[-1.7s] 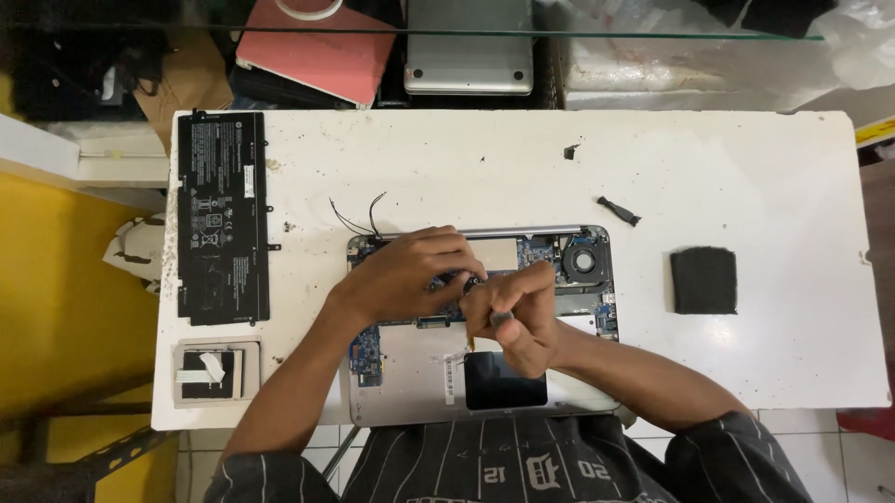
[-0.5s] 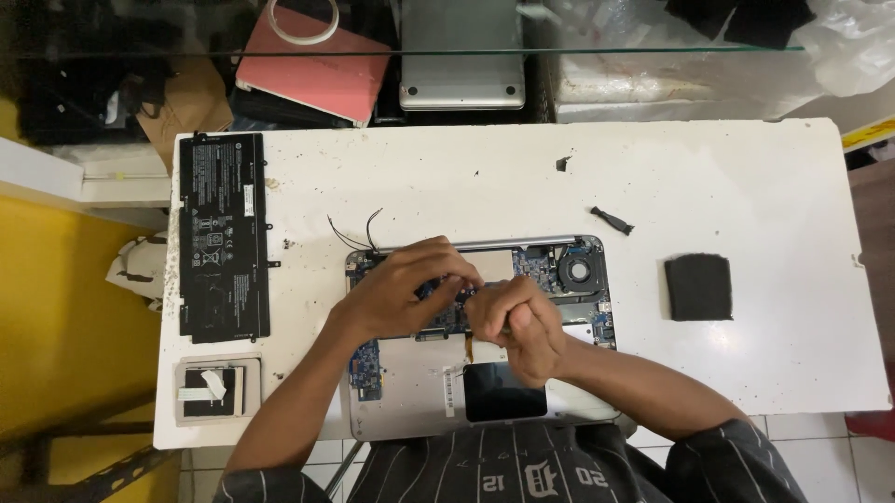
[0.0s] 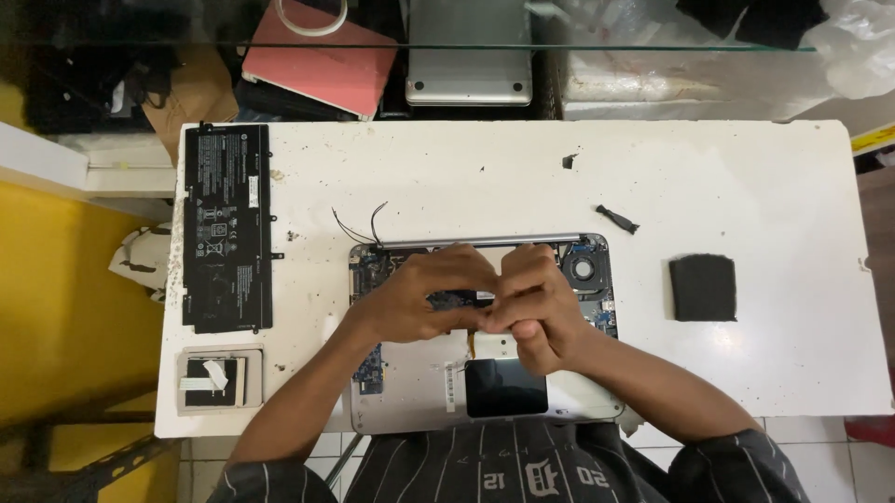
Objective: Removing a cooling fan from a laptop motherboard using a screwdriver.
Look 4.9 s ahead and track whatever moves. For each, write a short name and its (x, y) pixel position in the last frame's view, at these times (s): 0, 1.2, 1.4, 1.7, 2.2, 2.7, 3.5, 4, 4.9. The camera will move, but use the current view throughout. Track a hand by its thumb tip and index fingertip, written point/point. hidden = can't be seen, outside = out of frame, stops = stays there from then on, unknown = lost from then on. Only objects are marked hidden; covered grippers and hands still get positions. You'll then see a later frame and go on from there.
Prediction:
right hand: (526, 324)/(488, 326) (532, 314)/(494, 309) (519, 319)/(500, 305) (523, 320)/(500, 304) (532, 309)/(494, 312) (519, 332)/(504, 312) (521, 335)/(508, 315) (534, 323)/(501, 316) (522, 333)/(509, 309)

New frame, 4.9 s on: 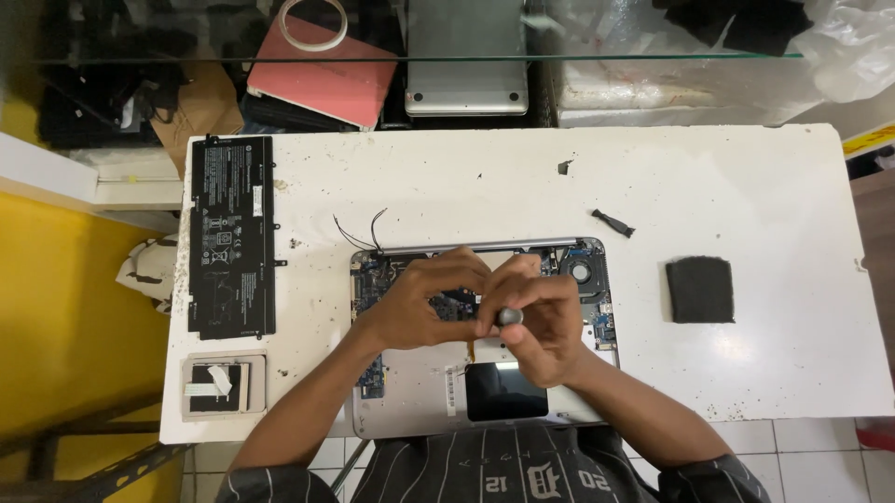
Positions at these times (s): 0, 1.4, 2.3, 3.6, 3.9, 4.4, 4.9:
right hand: (514, 330)/(502, 307) (528, 322)/(498, 307) (515, 330)/(502, 310) (518, 326)/(500, 315) (526, 327)/(505, 313) (526, 322)/(493, 319) (523, 326)/(485, 319)

